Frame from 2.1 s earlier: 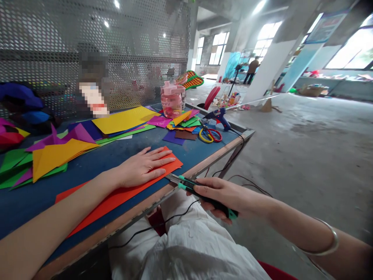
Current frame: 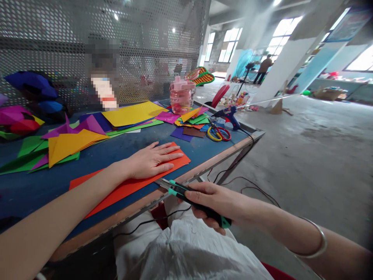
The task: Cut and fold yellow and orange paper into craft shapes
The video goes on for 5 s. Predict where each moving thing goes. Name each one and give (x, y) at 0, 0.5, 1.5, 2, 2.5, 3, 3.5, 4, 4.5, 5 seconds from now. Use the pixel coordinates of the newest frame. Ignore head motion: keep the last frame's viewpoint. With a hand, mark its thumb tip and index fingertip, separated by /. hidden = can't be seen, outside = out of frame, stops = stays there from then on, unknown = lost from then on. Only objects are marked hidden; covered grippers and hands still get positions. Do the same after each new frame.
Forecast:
black and green utility knife: (194, 200) (190, 202) (186, 205) (195, 190) (206, 186) (201, 181) (204, 182) (210, 187) (207, 191) (206, 191)
orange paper sheet: (133, 180) (133, 180) (133, 180) (138, 172) (146, 176) (146, 159) (151, 161) (150, 172) (145, 177) (145, 177)
left hand: (174, 166)/(183, 155) (174, 166)/(184, 155) (165, 150)/(170, 139) (143, 173)/(148, 159) (164, 188)/(165, 157) (151, 167)/(159, 149) (155, 170)/(160, 153) (165, 169)/(173, 159) (163, 171)/(175, 162) (164, 172)/(176, 163)
right hand: (182, 192)/(186, 203) (176, 195)/(183, 205) (173, 197)/(177, 205) (185, 183)/(184, 191) (195, 180)/(194, 187) (191, 173)/(193, 184) (196, 177)/(195, 183) (201, 183)/(202, 189) (195, 186)/(196, 193) (194, 186)/(196, 192)

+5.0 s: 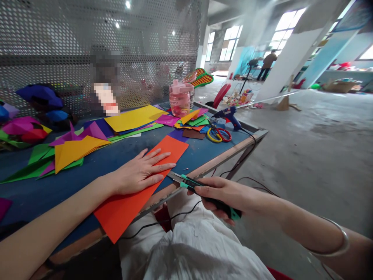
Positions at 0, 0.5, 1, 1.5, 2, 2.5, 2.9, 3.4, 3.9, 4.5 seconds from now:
black and green utility knife: (204, 194) (204, 199) (202, 202) (199, 207) (195, 213) (193, 219) (190, 214) (194, 193) (196, 196) (196, 204)
orange paper sheet: (145, 180) (145, 180) (145, 180) (145, 180) (145, 180) (145, 180) (145, 179) (153, 165) (151, 168) (151, 168)
right hand: (191, 189)/(194, 194) (190, 195)/(198, 203) (189, 198)/(193, 205) (186, 202)/(189, 210) (181, 209)/(186, 216) (178, 213)/(180, 222) (175, 209)/(180, 217) (181, 190)/(182, 197) (182, 192)/(185, 200) (180, 200)/(188, 208)

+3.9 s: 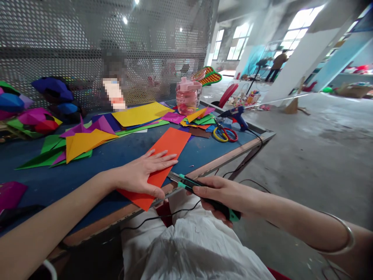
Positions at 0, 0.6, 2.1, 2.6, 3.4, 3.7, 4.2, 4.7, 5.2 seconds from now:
black and green utility knife: (202, 193) (202, 200) (201, 190) (200, 187) (203, 190) (202, 192) (205, 194) (204, 200) (200, 202)
right hand: (188, 188)/(191, 195) (187, 195)/(194, 203) (188, 188)/(189, 193) (189, 185)/(191, 191) (192, 189)/(194, 195) (191, 190)/(197, 198) (191, 191)/(197, 199) (189, 196)/(196, 204) (187, 201)/(199, 207)

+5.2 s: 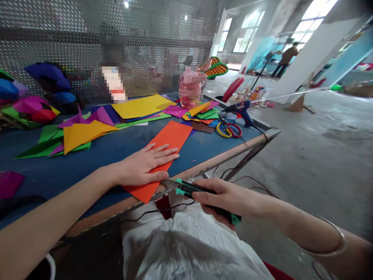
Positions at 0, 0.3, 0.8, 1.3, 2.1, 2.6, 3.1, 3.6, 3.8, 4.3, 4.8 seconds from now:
black and green utility knife: (202, 198) (201, 199) (202, 202) (200, 204) (191, 207) (193, 213) (188, 214) (210, 177) (213, 133) (201, 126) hidden
orange paper sheet: (159, 157) (159, 157) (159, 157) (159, 157) (159, 157) (159, 157) (159, 157) (159, 157) (157, 159) (150, 139) (148, 139)
right hand: (189, 196)/(200, 203) (190, 197)/(201, 204) (188, 199)/(201, 207) (186, 203)/(196, 211) (180, 206)/(188, 214) (177, 210)/(190, 216) (175, 213)/(187, 220) (206, 180)/(205, 185) (212, 141)/(212, 139) (204, 130)/(203, 122) (169, 133)/(165, 124)

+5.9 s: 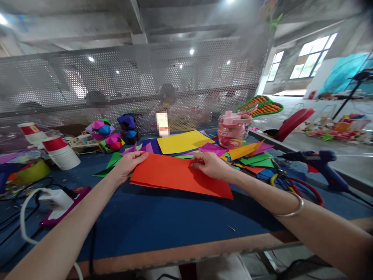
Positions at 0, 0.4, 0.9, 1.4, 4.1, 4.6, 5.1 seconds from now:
orange paper sheet: (180, 173) (180, 170) (179, 166) (188, 146) hidden (205, 134) (202, 119)
orange paper strip: hidden hidden (158, 180) (171, 167) (155, 152) (164, 167) (168, 166)
left hand: (149, 154)/(151, 155) (147, 150)/(150, 153) (139, 141)/(153, 150) (153, 162)/(153, 159) (135, 145)/(132, 145) (142, 158)/(140, 154) (146, 161)/(142, 153)
right hand: (192, 164)/(191, 166) (193, 162)/(190, 163) (187, 161)/(188, 161) (198, 145)/(199, 142) unknown

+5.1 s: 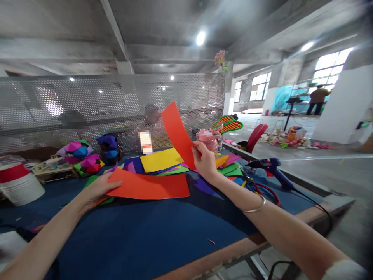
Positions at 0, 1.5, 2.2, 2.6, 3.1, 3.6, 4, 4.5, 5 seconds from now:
orange paper sheet: (180, 137) (151, 239) (151, 241) (153, 243) (171, 253) (184, 261) (186, 275) outside outside
orange paper strip: (149, 185) (152, 197) stops
left hand: (127, 182)/(122, 173) (113, 275)/(152, 247) outside/(193, 242) (185, 279)/(183, 233) outside (133, 257)/(141, 253) (94, 222)/(124, 224) outside (166, 226)/(170, 235)
right hand: (190, 149)/(189, 144) (210, 253)/(196, 251) outside outside outside unknown

